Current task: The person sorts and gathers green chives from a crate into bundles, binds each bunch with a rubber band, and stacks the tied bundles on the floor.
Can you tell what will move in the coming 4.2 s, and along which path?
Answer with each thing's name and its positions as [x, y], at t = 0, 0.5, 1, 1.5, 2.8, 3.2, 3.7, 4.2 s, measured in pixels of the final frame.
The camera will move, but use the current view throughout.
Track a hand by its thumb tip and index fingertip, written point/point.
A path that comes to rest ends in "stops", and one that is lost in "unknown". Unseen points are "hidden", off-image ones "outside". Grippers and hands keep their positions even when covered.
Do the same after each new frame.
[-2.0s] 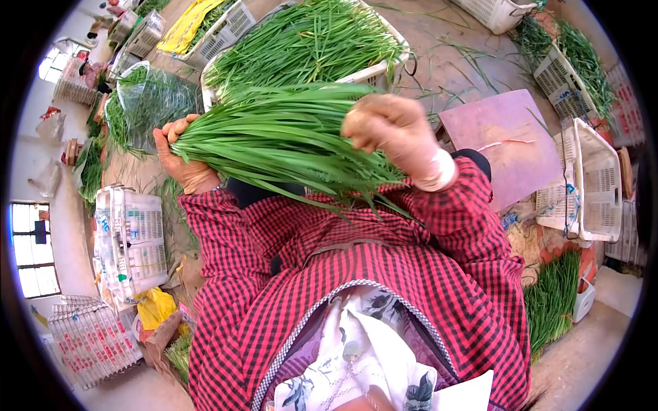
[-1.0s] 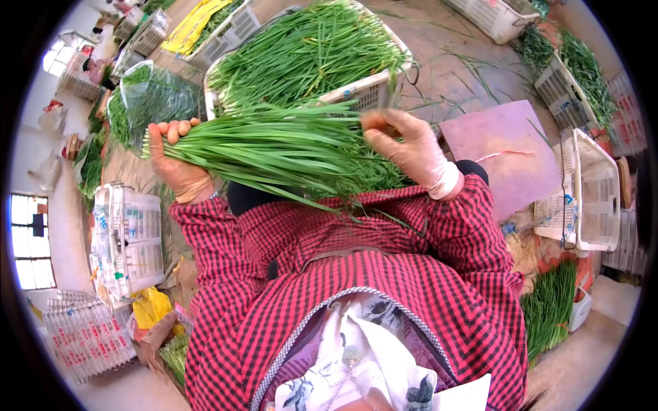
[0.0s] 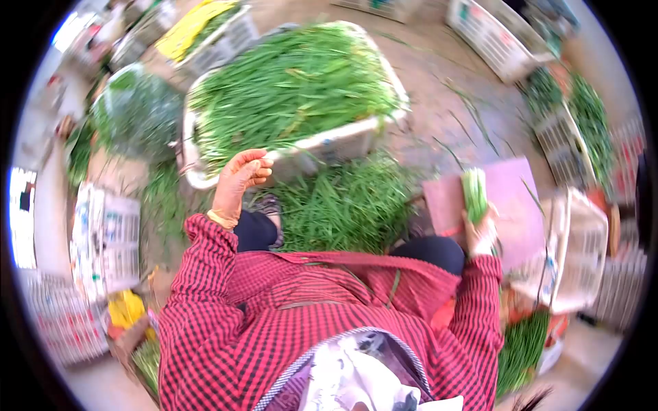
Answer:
bunch of green chives: [476, 203] hidden hidden hidden hidden hidden [469, 242] [469, 242]
bunch of green chives: hidden hidden hidden [215, 93] [271, 15] [107, 124] [303, 220] [351, 208]
left hand: [256, 160]/[262, 153] [198, 169]/[192, 161] [201, 164]/[186, 154] [200, 165]/[188, 155] [208, 157]/[178, 154] [182, 113]/[114, 95] [273, 183]/[292, 179] [346, 199]/[372, 198]
right hand: [465, 214]/[485, 202] [369, 134]/[367, 99] [197, 106]/[198, 77] [204, 106]/[207, 89] outside [64, 152]/[70, 117] [310, 270]/[333, 197] [349, 215]/[380, 205]

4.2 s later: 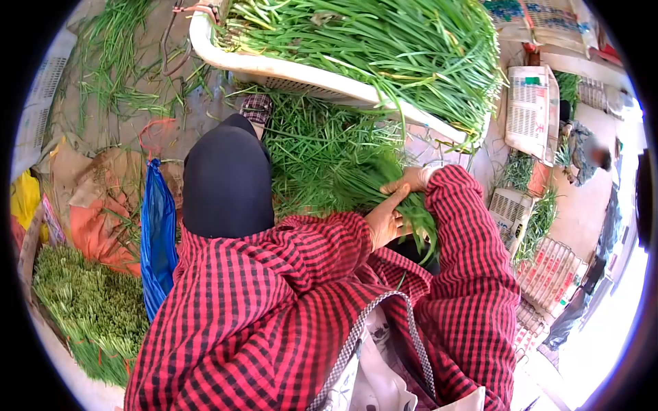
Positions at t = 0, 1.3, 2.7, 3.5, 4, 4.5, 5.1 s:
bunch of green chives: [386, 187] [403, 189] [400, 223] [342, 207] [318, 215] [326, 218] [322, 239]
left hand: [403, 187]/[419, 197] [411, 239]/[414, 244] [384, 271]/[387, 255] [263, 305]/[271, 256] [272, 304]/[272, 261] [272, 311]/[270, 262] [266, 300]/[294, 274]
right hand: [382, 194]/[402, 193] [426, 214]/[438, 192] [424, 232]/[393, 214] [474, 163]/[464, 157] [397, 238]/[389, 207] [407, 248]/[415, 219] [382, 252]/[399, 214]

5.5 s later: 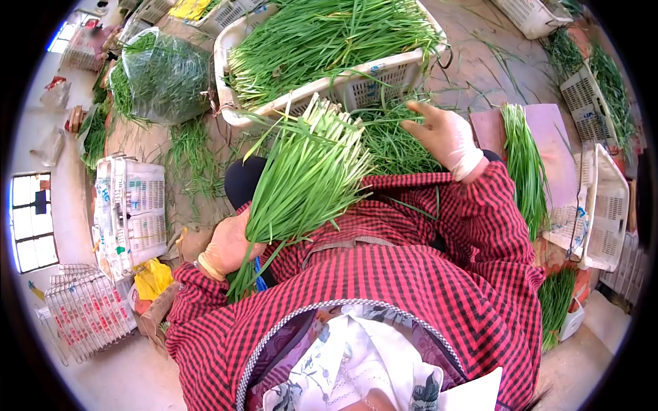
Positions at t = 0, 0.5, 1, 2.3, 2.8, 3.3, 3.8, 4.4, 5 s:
bunch of green chives: [298, 187] [304, 179] [308, 179] [302, 191] [310, 193] [320, 203] [318, 199] [324, 192] [318, 183]
left hand: [265, 238]/[268, 204] [263, 224]/[262, 186] [261, 220]/[269, 177] [246, 212]/[264, 180] [246, 209]/[264, 184] [254, 214]/[273, 197] [250, 214]/[267, 192] [264, 216]/[276, 193] [269, 212]/[261, 179]
right hand: [405, 127]/[410, 112] [410, 105]/[405, 104] [370, 119]/[371, 115] [367, 133]/[373, 132] [424, 132]/[430, 108] [437, 124]/[428, 135] [444, 158]/[438, 161] [375, 176]/[366, 161] [427, 148]/[419, 153]

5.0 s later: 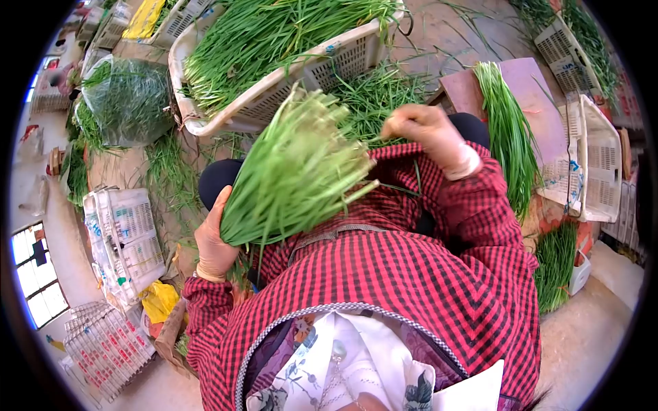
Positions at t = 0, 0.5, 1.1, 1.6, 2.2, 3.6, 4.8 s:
bunch of green chives: [286, 180] [264, 161] [284, 175] [288, 175] [283, 186] [294, 180] [287, 187]
left hand: [243, 220]/[228, 189] [253, 217]/[242, 191] [256, 229]/[249, 194] [266, 235]/[263, 201] [277, 242]/[268, 206] [279, 253]/[270, 203] [259, 267]/[259, 233]
right hand: [393, 124]/[386, 131] [312, 159]/[331, 147] [335, 94]/[333, 29] [377, 43]/[370, 49] [297, 186]/[256, 176] [329, 153]/[317, 126] [393, 68]/[390, 68]

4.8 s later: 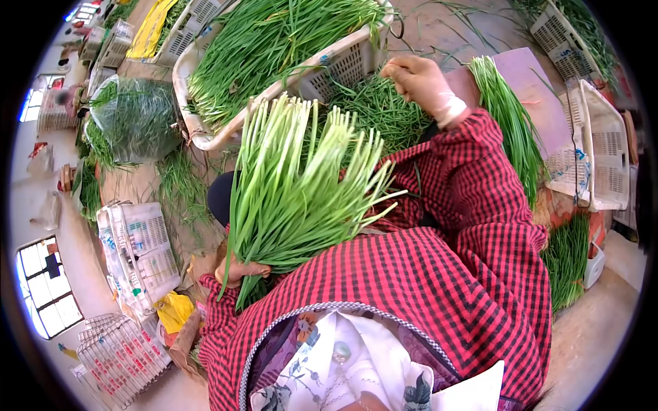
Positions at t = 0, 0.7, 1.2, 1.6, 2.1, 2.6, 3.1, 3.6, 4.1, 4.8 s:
bunch of green chives: [291, 195] [283, 193] [288, 194] [293, 192] [284, 182] [252, 173] [261, 176] stops
left hand: [266, 273]/[266, 241] [260, 267]/[267, 244] [264, 265]/[264, 235] [267, 269]/[271, 239] [260, 258]/[261, 224] [241, 244]/[267, 228] [251, 251]/[272, 234] [258, 245]/[276, 223] [261, 243]/[252, 210] [270, 241]/[272, 222]
right hand: [382, 73]/[380, 73] [377, 109]/[373, 72] [391, 77]/[387, 67] [339, 145]/[330, 135] [415, 71]/[413, 60] [360, 104]/[364, 77] [379, 85]/[381, 81] [323, 161]/[325, 143] [380, 178]/[386, 176] [304, 157]/[301, 137]

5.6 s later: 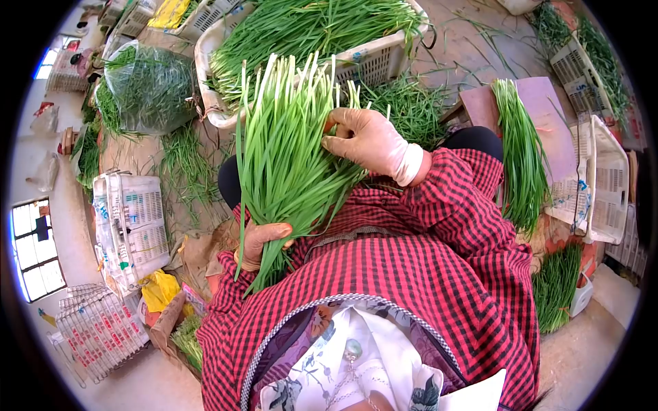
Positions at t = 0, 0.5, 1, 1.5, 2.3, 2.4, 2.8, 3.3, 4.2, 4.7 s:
bunch of green chives: [288, 159] [292, 156] [302, 165] [291, 117] [406, 84] [376, 139] [351, 158] [343, 169] [337, 181] [340, 181]
left hand: [284, 229]/[290, 213] [289, 225]/[295, 209] [280, 241]/[286, 215] [288, 190]/[286, 165] [311, 117]/[344, 81] [295, 123]/[330, 82] [273, 129]/[311, 90] [277, 140]/[312, 84] [324, 145]/[365, 103] [317, 157]/[358, 74]
right hand: [326, 144]/[328, 135] [325, 155]/[329, 157] [444, 59]/[445, 63] [369, 130]/[335, 122] [416, 120]/[394, 80] [385, 173]/[378, 98] [359, 142]/[363, 99] [359, 132]/[356, 126] [254, 77]/[267, 100] outside

